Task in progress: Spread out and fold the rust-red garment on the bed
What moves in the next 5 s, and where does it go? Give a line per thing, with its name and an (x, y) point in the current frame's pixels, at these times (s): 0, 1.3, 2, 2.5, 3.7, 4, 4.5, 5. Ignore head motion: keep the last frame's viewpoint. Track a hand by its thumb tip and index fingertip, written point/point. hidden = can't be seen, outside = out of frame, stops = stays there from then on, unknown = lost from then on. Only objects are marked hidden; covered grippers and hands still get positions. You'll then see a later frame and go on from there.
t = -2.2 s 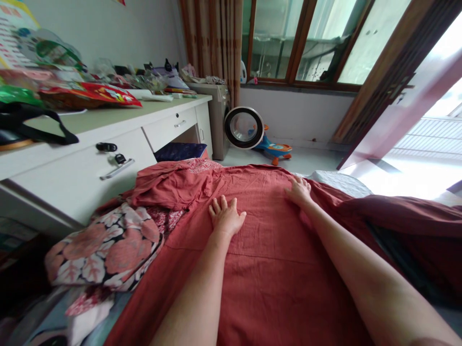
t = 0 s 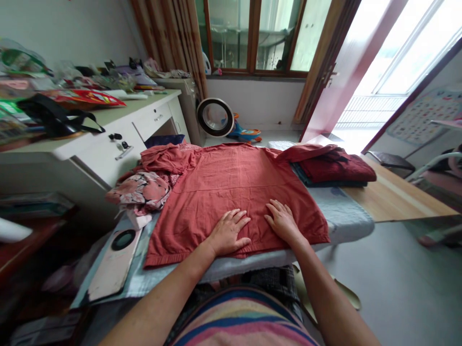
rust-red garment: (231, 192) (228, 189) (224, 192) (224, 194) (219, 193) stops
left hand: (249, 242)/(251, 220) (295, 237)/(298, 221) (273, 199)/(275, 195) (254, 198)/(260, 191) (257, 197)/(260, 197) (256, 198)/(258, 194) (253, 193)/(255, 193) (254, 195)/(258, 196)
right hand: (267, 215)/(266, 205) (315, 214)/(317, 214) (279, 222)/(272, 212) (260, 232)/(254, 220) (270, 203)/(263, 202) (270, 204)/(265, 204) (267, 203)/(260, 199) (270, 204)/(263, 205)

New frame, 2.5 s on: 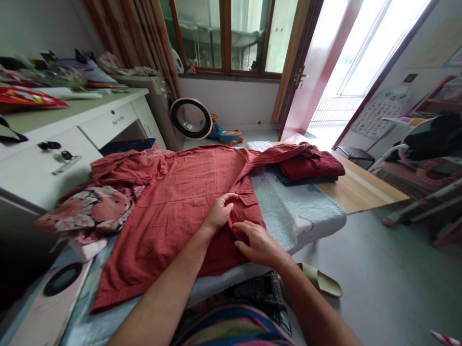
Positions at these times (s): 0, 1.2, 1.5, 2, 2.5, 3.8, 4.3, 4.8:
rust-red garment: (202, 202) (197, 200) (196, 199) (195, 198) (194, 198) (194, 201) stops
left hand: (232, 205)/(238, 196) (236, 203)/(239, 202) (235, 204)/(237, 199) (232, 198)/(234, 198) (233, 200)/(237, 201) (229, 201)/(236, 201) (224, 199)/(230, 197) (225, 197)/(230, 196)
right hand: (238, 243)/(231, 230) (249, 207)/(243, 207) (249, 209)/(244, 209) (246, 208)/(240, 204) (249, 208)/(243, 210) (248, 207)/(249, 198) unknown

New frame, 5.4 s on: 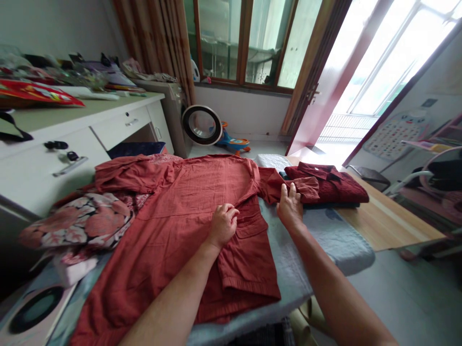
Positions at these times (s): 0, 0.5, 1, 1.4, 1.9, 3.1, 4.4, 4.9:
left hand: (234, 216)/(240, 215) (234, 217)/(240, 215) (236, 217)/(240, 214) (225, 200)/(212, 189) (231, 206)/(221, 191) (203, 162)/(208, 149) (225, 208)/(225, 202) (228, 210)/(233, 204)
right hand: (280, 202)/(284, 185) (276, 197)/(271, 194) (260, 204)/(260, 199) (231, 197)/(226, 188) (259, 218)/(255, 211) (255, 220)/(255, 207) (253, 219)/(253, 207) (259, 220)/(263, 205)

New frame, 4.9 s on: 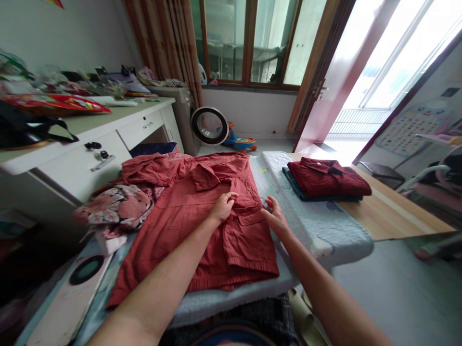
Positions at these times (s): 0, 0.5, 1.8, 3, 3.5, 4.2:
left hand: (233, 201)/(238, 196) (231, 210)/(238, 204) (237, 253)/(234, 227) (224, 260)/(231, 250) (228, 252)/(235, 256) (212, 192)/(206, 178)
right hand: (262, 211)/(265, 197) (261, 237)/(257, 224) (265, 273)/(257, 246) (276, 284)/(259, 271) (245, 227)/(244, 212) (242, 217)/(244, 214)

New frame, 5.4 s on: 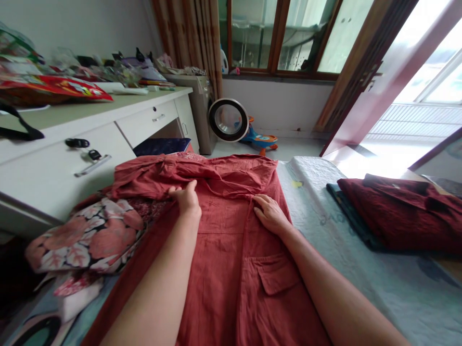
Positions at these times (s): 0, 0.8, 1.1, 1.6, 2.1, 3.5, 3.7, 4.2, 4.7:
right hand: (255, 208)/(250, 198) (254, 209)/(248, 200) (251, 212)/(247, 199) (246, 217)/(244, 203) (252, 216)/(249, 194) (269, 202)/(267, 193) stops

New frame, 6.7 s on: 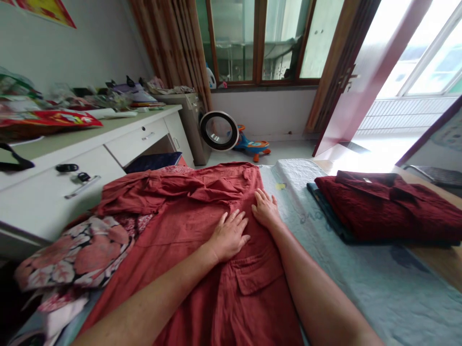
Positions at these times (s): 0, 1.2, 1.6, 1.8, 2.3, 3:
left hand: (249, 235)/(249, 220) (165, 192)/(162, 185) (131, 176)/(127, 172) (135, 190)/(132, 183) (145, 207)/(152, 194) (198, 219)/(204, 217)
right hand: (253, 205)/(252, 193) (243, 211)/(240, 201) (242, 209)/(240, 201) (242, 209)/(240, 201) (241, 207)/(235, 205) (230, 220)/(232, 222)

